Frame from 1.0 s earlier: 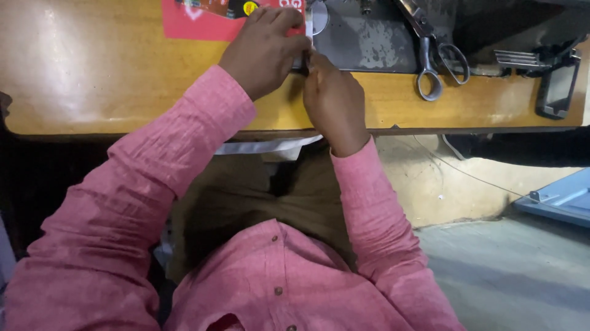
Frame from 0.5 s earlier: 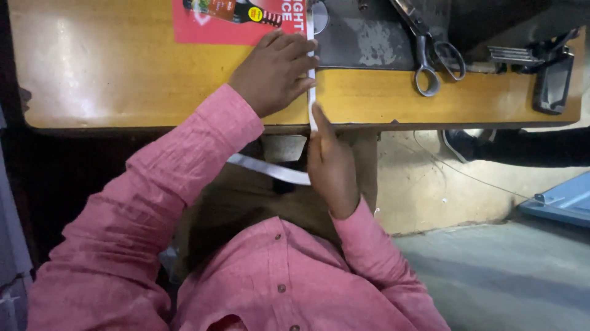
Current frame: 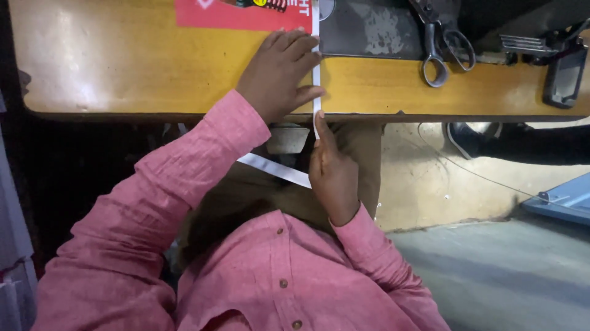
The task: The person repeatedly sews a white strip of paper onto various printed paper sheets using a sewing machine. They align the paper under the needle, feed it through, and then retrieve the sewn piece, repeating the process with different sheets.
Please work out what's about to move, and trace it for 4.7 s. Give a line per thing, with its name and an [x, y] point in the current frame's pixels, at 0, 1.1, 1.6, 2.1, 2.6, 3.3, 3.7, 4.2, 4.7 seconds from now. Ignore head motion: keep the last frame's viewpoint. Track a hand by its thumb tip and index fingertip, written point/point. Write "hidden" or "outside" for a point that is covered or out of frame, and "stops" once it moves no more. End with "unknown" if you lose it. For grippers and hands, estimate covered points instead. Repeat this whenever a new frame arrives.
long white strip: [317, 106] [317, 92] [317, 86] [317, 103] [316, 73] [309, 123] [301, 124] [318, 94] [318, 79]
red printed sheet: [243, 12] [244, 0] outside hidden hidden hidden hidden hidden hidden
left hand: [325, 92]/[319, 57] [323, 103]/[319, 73] [322, 98]/[318, 71] [323, 119]/[316, 92] [319, 82]/[319, 59] [309, 37]/[315, 34] [310, 31]/[316, 25] [328, 106]/[321, 78] [322, 88]/[319, 65]
right hand: [320, 146]/[320, 115] [317, 145]/[319, 115] [315, 143]/[317, 111] [313, 152]/[318, 123] [320, 122]/[319, 92] [321, 58]/[314, 46] [322, 53]/[319, 36] [319, 151]/[317, 115] [320, 138]/[321, 108]

